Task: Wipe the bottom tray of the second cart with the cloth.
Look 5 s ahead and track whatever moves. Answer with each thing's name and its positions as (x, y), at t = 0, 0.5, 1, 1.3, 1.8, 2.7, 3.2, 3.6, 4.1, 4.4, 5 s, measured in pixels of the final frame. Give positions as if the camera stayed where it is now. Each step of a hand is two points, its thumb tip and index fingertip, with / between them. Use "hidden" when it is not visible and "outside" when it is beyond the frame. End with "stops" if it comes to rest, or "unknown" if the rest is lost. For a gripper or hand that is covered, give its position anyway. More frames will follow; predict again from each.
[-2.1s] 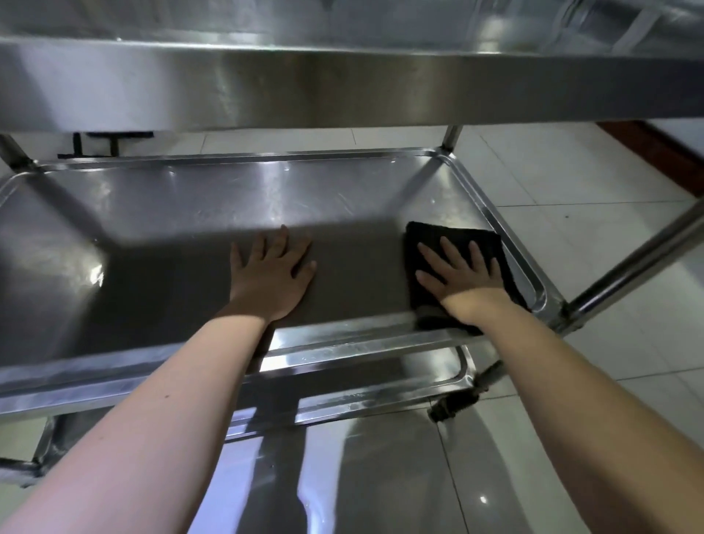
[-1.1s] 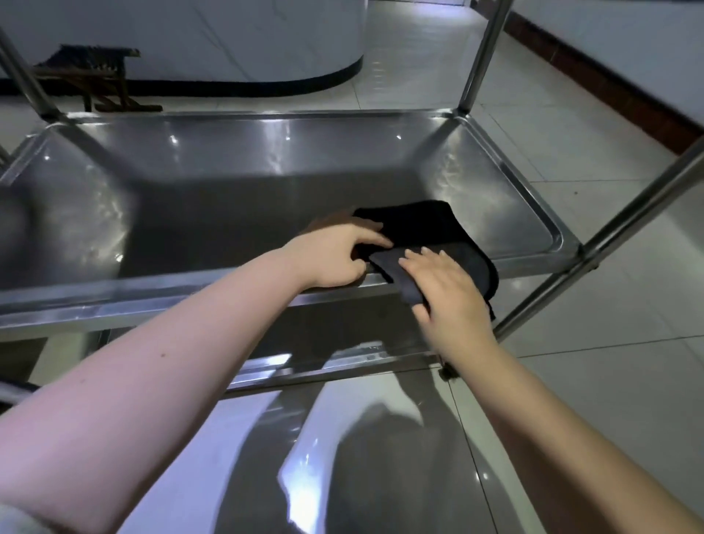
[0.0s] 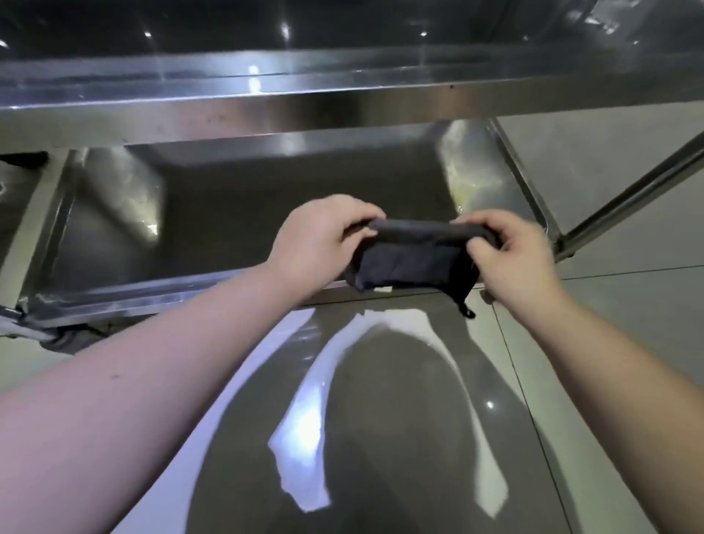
black cleaning cloth: (416, 255) (427, 220) (498, 207) (439, 189) (499, 178) (440, 216) (522, 227) (496, 188) (432, 237) (412, 175) (396, 193)
left hand: (367, 229)/(377, 219) (362, 216)/(362, 188) (350, 216)/(343, 186) (350, 215)/(341, 188) (350, 215)/(344, 186) (351, 214)/(344, 185) (354, 216)/(346, 187) (357, 215)/(347, 188) (351, 216)/(345, 187) (350, 214)/(346, 186) (347, 211)/(339, 184)
right hand: (473, 245)/(450, 228) (437, 253)/(433, 244) (465, 201)/(468, 177) (407, 176)/(415, 154) (464, 167)/(471, 148) (406, 206)/(413, 181) (490, 219)/(496, 194) (462, 176)/(467, 155) (396, 239)/(394, 211) (380, 167)/(382, 146) (363, 188)/(364, 165)

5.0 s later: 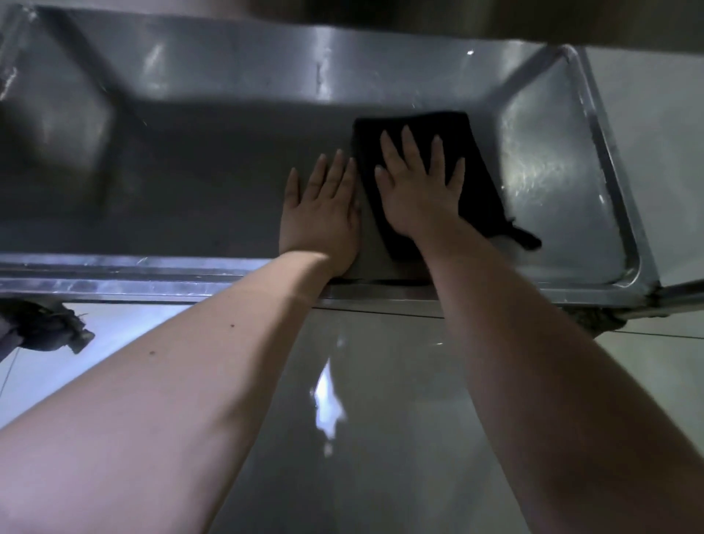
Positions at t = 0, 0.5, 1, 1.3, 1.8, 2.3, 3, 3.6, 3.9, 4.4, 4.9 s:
black cleaning cloth: (426, 182) (420, 221) (417, 218) (386, 210) (273, 198) (308, 199) (174, 198) (227, 201) (170, 196) (141, 200) (54, 170)
left hand: (351, 198)/(347, 155) (349, 187)/(340, 143) (470, 212)/(451, 174) (430, 219)/(423, 173) (314, 215)/(316, 163) (347, 208)/(341, 153) (217, 211)/(208, 156) (266, 211)/(258, 158) (211, 210)/(205, 157) (183, 210)/(175, 158) (97, 176)/(87, 130)
right hand: (380, 167)/(388, 133) (373, 210)/(380, 173) (489, 208)/(483, 187) (486, 204)/(481, 186) (401, 221)/(420, 177) (369, 219)/(383, 180) (354, 217)/(369, 179) (297, 221)/(310, 179) (296, 221)/(304, 180) (270, 229)/(274, 185) (250, 230)/(251, 186)

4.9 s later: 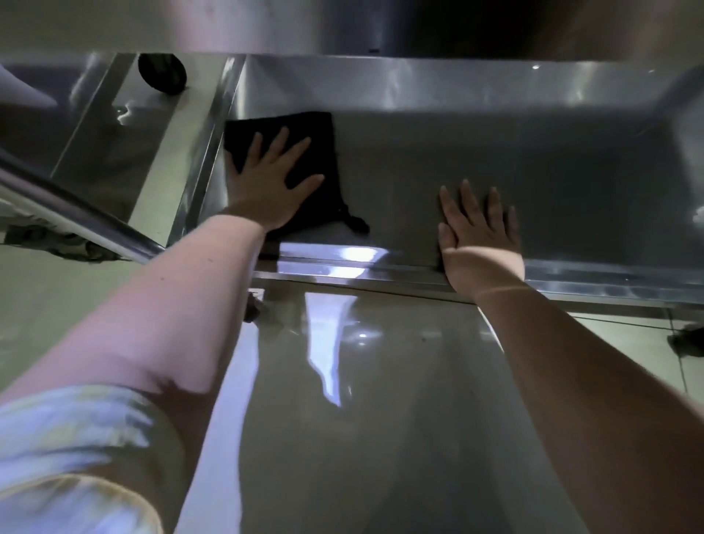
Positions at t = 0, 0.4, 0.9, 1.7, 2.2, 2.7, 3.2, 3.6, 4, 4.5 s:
black cleaning cloth: (284, 174) (292, 194) (371, 203) (337, 213) (453, 242) (359, 232) (226, 227) (405, 241) (266, 227) (444, 260)
left hand: (318, 178)/(306, 141) (328, 202)/(318, 160) (413, 215)/(404, 170) (378, 230)/(368, 184) (493, 264)/(490, 214) (400, 249)/(395, 201) (268, 237)/(259, 193) (443, 263)/(440, 215) (307, 237)/(294, 194) (497, 289)/(480, 230)
right hand: (446, 224)/(445, 186) (445, 222)/(471, 185) (551, 242)/(561, 203) (553, 239)/(557, 200) (549, 251)/(550, 209) (459, 244)/(463, 203) (460, 245)/(458, 205) (458, 249)/(461, 207) (489, 258)/(484, 220) (513, 248)/(509, 217)

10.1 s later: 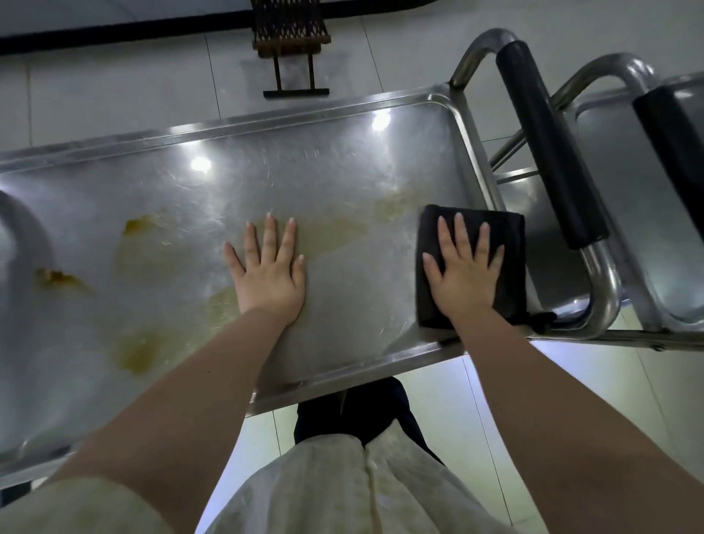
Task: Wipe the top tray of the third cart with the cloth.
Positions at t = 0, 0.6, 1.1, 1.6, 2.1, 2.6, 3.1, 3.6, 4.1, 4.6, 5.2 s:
black cleaning cloth: (471, 268) (465, 249) (412, 210) (495, 161) (392, 175) (474, 120) (432, 115) (358, 130) (416, 249) (384, 127) (425, 151)
left hand: (296, 255)/(285, 221) (333, 240)/(321, 207) (354, 226)/(341, 193) (356, 226)/(344, 195) (321, 180)/(304, 149) (315, 177)/(297, 148) (316, 176)/(295, 145) (314, 177)/(293, 146) (314, 178)/(292, 149) (320, 177)/(300, 147) (320, 178)/(301, 148)
right hand: (428, 254)/(444, 221) (429, 246)/(438, 210) (372, 216)/(372, 181) (455, 149)/(466, 122) (353, 186)/(348, 151) (434, 109)/(446, 84) (395, 118)/(398, 86) (321, 136)/(319, 104) (378, 267)/(374, 228) (346, 128)/(352, 98) (389, 150)/(393, 119)

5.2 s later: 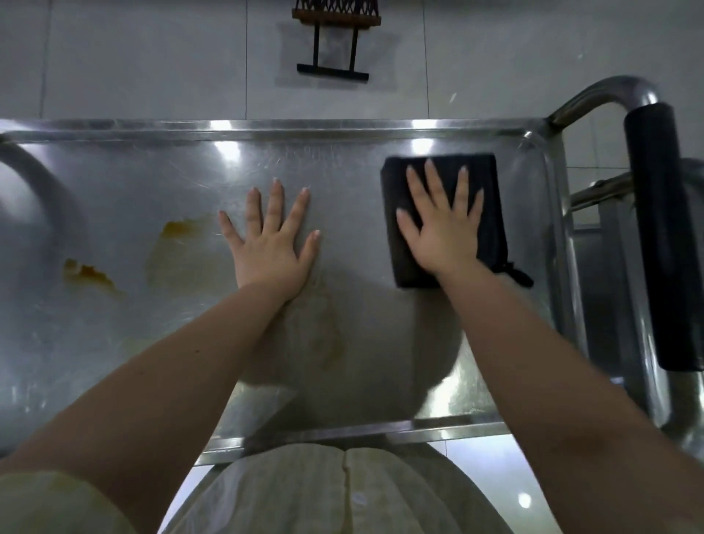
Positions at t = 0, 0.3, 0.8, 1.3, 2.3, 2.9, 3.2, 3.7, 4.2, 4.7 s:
black cleaning cloth: (443, 220) (453, 239) (489, 247) (520, 314) (471, 338) (388, 321) (392, 288) (371, 247) (232, 197) (425, 205)
left hand: (314, 230)/(299, 190) (314, 230)/(299, 190) (314, 228)/(299, 187) (315, 230)/(301, 190) (162, 270)/(153, 231) (162, 268)/(154, 228) (170, 265)/(162, 224) (167, 264)/(160, 224) (165, 257)/(144, 214) (173, 254)/(156, 213)
right hand: (402, 210)/(416, 172) (408, 232)/(427, 193) (447, 236)/(461, 196) (477, 301)/(495, 263) (432, 317)/(461, 282) (346, 309)/(369, 269) (350, 266)/(380, 232) (332, 232)/(355, 196) (178, 198)/(189, 155) (392, 177)/(427, 159)

